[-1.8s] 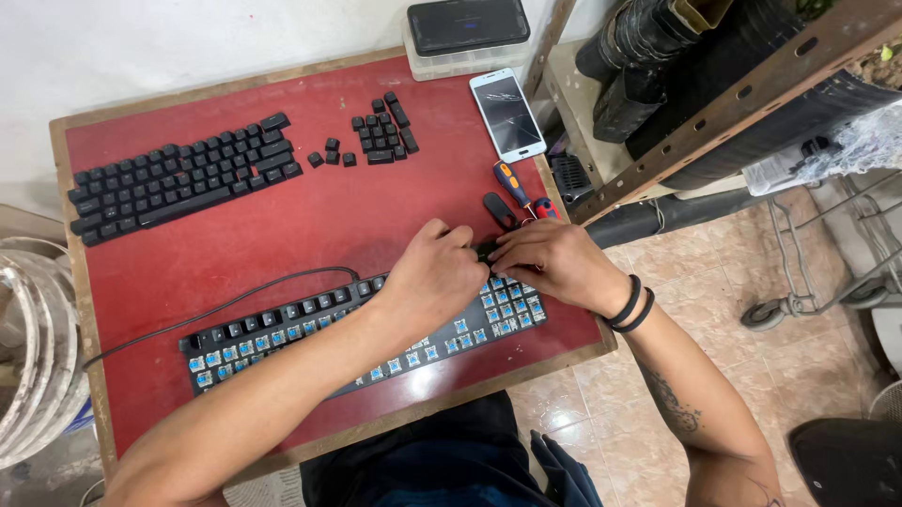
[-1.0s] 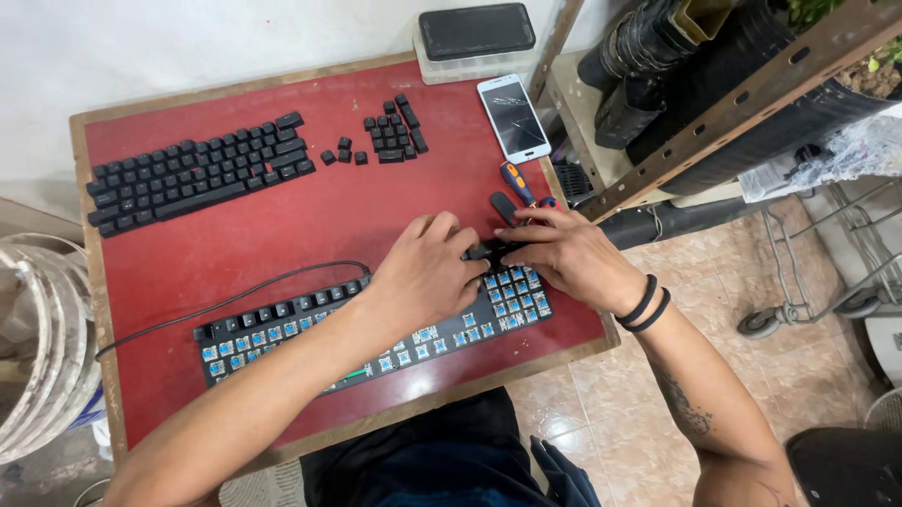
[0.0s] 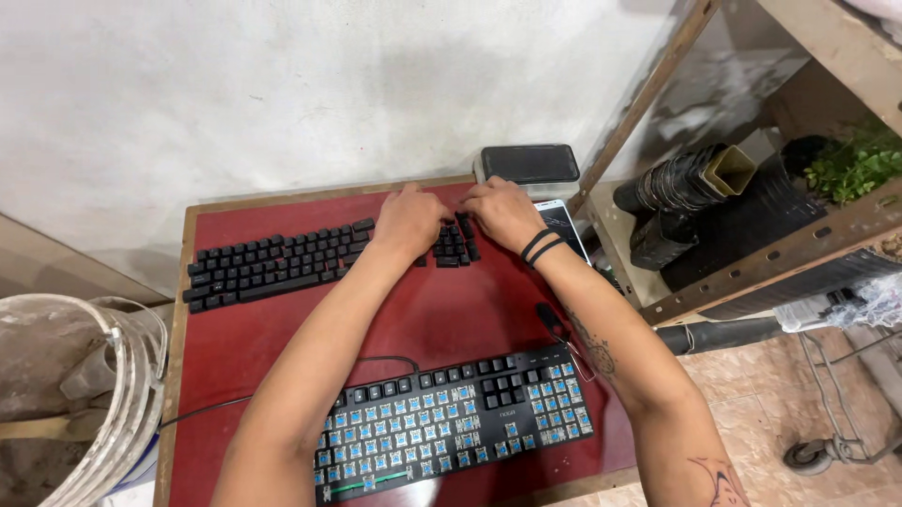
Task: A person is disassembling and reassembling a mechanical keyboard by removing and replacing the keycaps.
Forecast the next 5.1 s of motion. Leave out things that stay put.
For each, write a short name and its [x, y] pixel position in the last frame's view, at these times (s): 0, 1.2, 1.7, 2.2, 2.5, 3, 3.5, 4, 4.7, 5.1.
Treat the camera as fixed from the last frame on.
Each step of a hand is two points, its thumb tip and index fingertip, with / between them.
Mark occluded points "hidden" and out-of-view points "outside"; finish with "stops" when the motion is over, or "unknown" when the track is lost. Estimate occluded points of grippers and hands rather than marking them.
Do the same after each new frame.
small black keycap: [461, 213] [574, 349] [559, 363] [555, 361] [550, 361] [550, 361] hidden hidden hidden hidden
small black keycap: [425, 232] [425, 232] [425, 232] [425, 232] [425, 232] [425, 232] hidden hidden [471, 321] [523, 377]
small black keycap: [436, 231] [436, 231] [436, 231] [436, 231] [436, 231] [436, 231] [431, 226] [426, 222] [508, 302] [533, 376]
left hand: [439, 223]/[443, 223] [540, 376]/[531, 373] [541, 382]/[533, 373] [480, 360]/[481, 334] [461, 369]/[464, 341] [439, 343]/[442, 321] [416, 235]/[425, 229] [411, 228]/[410, 219] [464, 336]/[464, 319] [520, 391]/[508, 387]
right hand: [472, 209]/[467, 212] [586, 359]/[582, 353] [570, 370]/[569, 367] [569, 370]/[570, 370] [579, 369]/[569, 365] [571, 364]/[552, 363] [470, 246]/[452, 234] [429, 221]/[424, 211] [512, 309]/[507, 305] [544, 386]/[539, 382]

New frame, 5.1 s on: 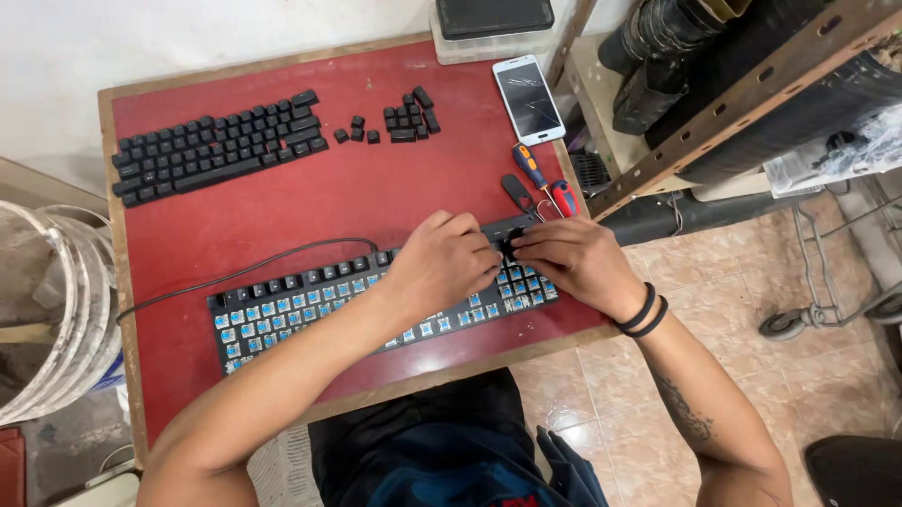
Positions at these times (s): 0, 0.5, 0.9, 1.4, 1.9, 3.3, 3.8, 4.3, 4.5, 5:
long black keycap: [423, 97] [423, 97] [423, 97] [423, 97] [434, 91] [558, 250] [544, 251] [543, 248] [539, 250] hidden
small black keycap: [407, 99] [407, 99] [407, 99] [407, 99] [407, 104] [527, 249] [526, 253] [526, 253] [526, 253] hidden
left hand: [498, 267]/[485, 264] [499, 265]/[482, 266] [498, 283]/[489, 265] [394, 126]/[406, 118] [403, 108]/[403, 102] [516, 261]/[503, 259] [449, 243]/[453, 221] [393, 231]/[390, 203] [322, 231]/[318, 203] [221, 227]/[218, 226]
right hand: [522, 260]/[516, 256] [519, 264]/[518, 265] [521, 262]/[517, 256] [464, 124]/[450, 108] [444, 103]/[441, 97] [557, 266]/[558, 255] [548, 267]/[547, 265] [559, 256]/[549, 254] [518, 192]/[506, 184] [439, 132]/[425, 82]

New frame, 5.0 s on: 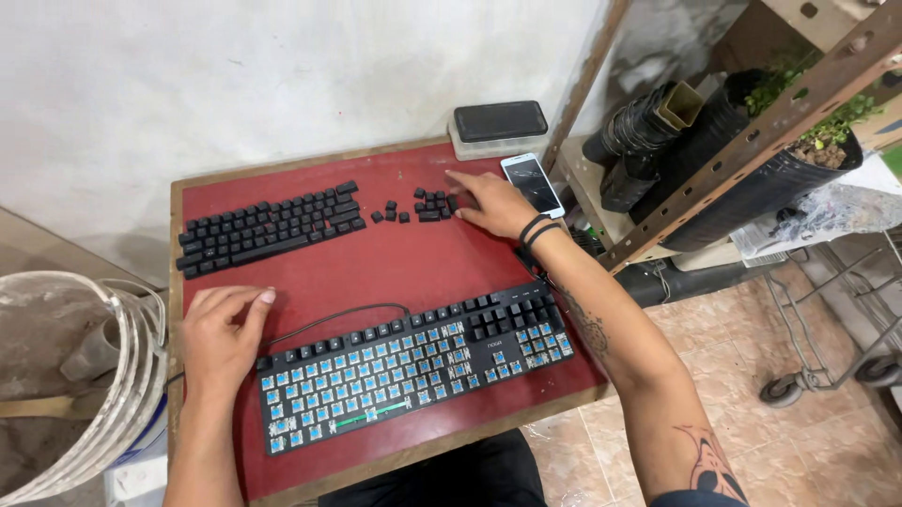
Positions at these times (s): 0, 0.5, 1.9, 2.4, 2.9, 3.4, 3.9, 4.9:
long black keycap: [452, 204] [564, 319] [566, 347] stops
small black keycap: [419, 193] [419, 193] hidden hidden [487, 285] [523, 335] stops
small black keycap: [430, 197] [430, 197] hidden [430, 201] [503, 250] [532, 332] stops
left hand: [271, 294]/[269, 293] [259, 298]/[254, 308] [399, 209]/[415, 198] [420, 202]/[415, 198] [483, 286]/[475, 284] [531, 330]/[502, 333] [523, 328]/[506, 339] [524, 335]/[510, 334]
right hand: [458, 213]/[446, 174] [562, 327]/[557, 306] [453, 209]/[440, 202] [436, 200]/[436, 195] [509, 253]/[505, 248] [538, 336]/[538, 337] stops

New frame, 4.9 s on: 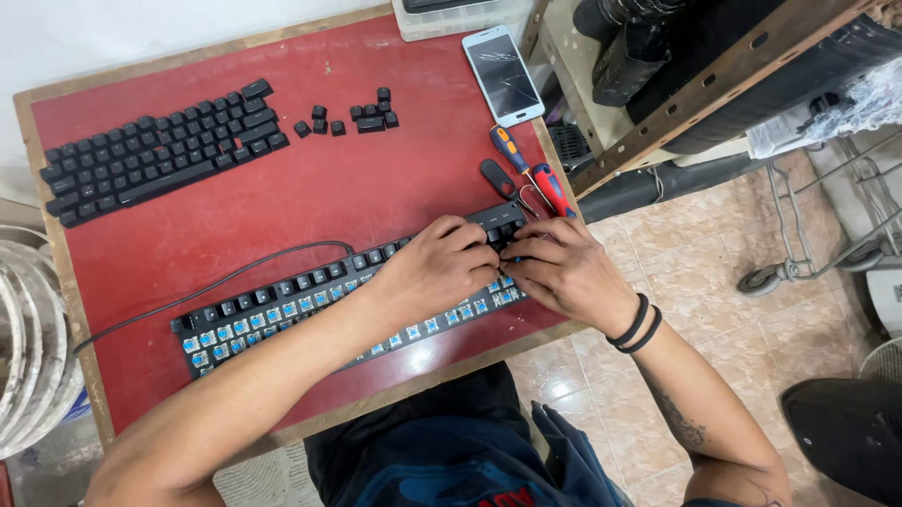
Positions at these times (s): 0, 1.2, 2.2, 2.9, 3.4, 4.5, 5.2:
small black keycap: [383, 94] [424, 113] [526, 265] hidden hidden hidden hidden
small black keycap: [385, 107] [385, 107] [385, 107] [387, 112] [494, 210] hidden hidden
small black keycap: [390, 120] [390, 120] [390, 120] [390, 120] [390, 120] [390, 120] [491, 222]
left hand: [493, 270]/[477, 269] [194, 315]/[186, 290] [279, 301]/[268, 273] [309, 273]/[301, 245] [323, 272]/[316, 244] [190, 261]/[183, 247] [186, 263]/[183, 262]
right hand: [508, 269]/[512, 271] [429, 118]/[432, 114] [535, 277]/[524, 266] [420, 118]/[395, 110] [499, 214]/[493, 213] [424, 151]/[408, 128] [488, 225]/[504, 220]

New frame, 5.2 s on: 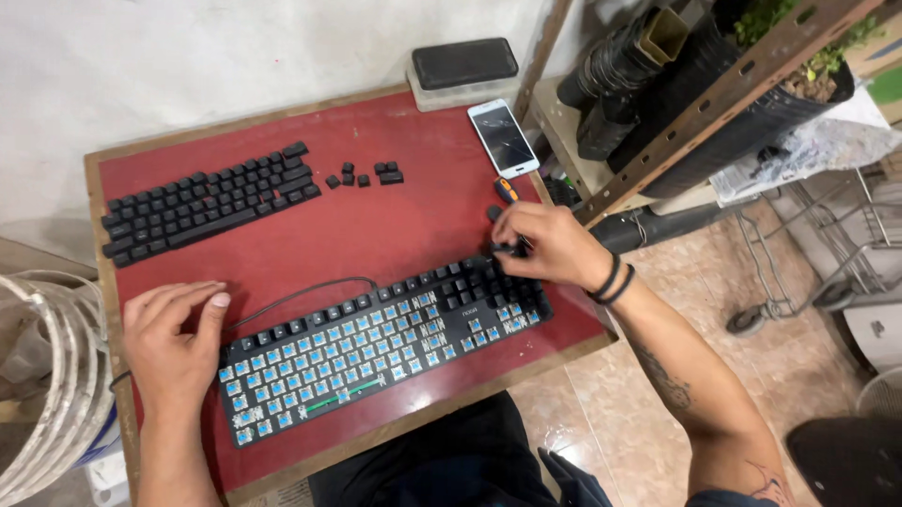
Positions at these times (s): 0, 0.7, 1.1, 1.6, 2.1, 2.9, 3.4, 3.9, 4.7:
wide black keycap: [390, 177] [390, 177] [390, 177] [396, 181] [500, 289] [519, 321] [517, 325] [517, 325] hidden
small black keycap: [500, 248] [538, 312] hidden hidden hidden hidden hidden hidden hidden
small black keycap: [381, 168] [381, 168] [381, 168] [381, 168] [381, 168] [381, 168] hidden hidden [506, 305]
small black keycap: [392, 166] [392, 166] [392, 166] [392, 166] [392, 166] [392, 166] [392, 166] [392, 164] [519, 300]
left hand: [223, 291]/[221, 291] [226, 289]/[225, 290] [326, 257]/[328, 247] [330, 247]/[331, 230] [258, 268]/[256, 259] [263, 268]/[261, 261] [383, 189]/[381, 171] [380, 171]/[380, 155] [505, 314]/[492, 305]
right hand: [496, 253]/[511, 247] [539, 330]/[538, 318] [487, 250]/[480, 243] [404, 192]/[404, 181] [508, 296]/[500, 286] [521, 337]/[518, 327] [425, 189]/[418, 174] [399, 173]/[396, 157] [524, 307]/[517, 305]

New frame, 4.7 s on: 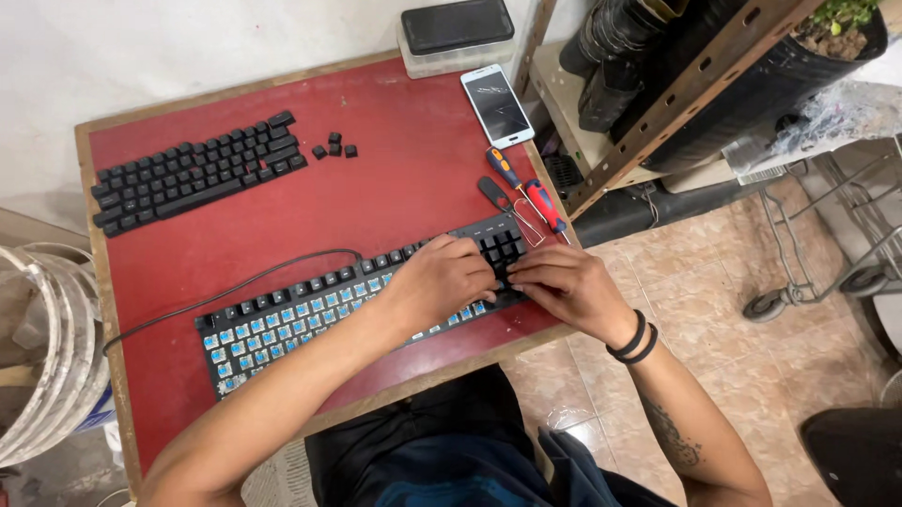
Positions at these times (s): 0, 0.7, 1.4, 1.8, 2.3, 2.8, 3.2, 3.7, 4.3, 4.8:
black arrow keycap: [318, 151] [318, 151] [325, 151] [334, 162] [450, 310] [450, 312] stops
black arrow keycap: [351, 151] [351, 151] [351, 151] [367, 160] [483, 286] [470, 304] [473, 305] [468, 310] hidden hidden
black arrow keycap: [334, 149] [334, 149] [334, 149] [334, 149] [334, 149] [334, 149] [334, 149] [334, 149] [328, 151] [409, 226]
left hand: [497, 292]/[485, 283] [489, 317]/[481, 293] [333, 163]/[322, 147] [338, 169]/[333, 162] [453, 313]/[449, 308] [455, 315]/[446, 317] [450, 311]/[440, 320] [450, 329]/[445, 312] [161, 261]/[160, 257] [154, 267]/[152, 268]
right hand: [516, 285]/[509, 282] [514, 294]/[510, 286] [368, 162]/[359, 141] [377, 164]/[369, 151] [489, 288]/[482, 281] [480, 309]/[478, 309] [481, 313]/[483, 311] [468, 293]/[470, 286] [346, 168]/[339, 149] [421, 233]/[421, 230]

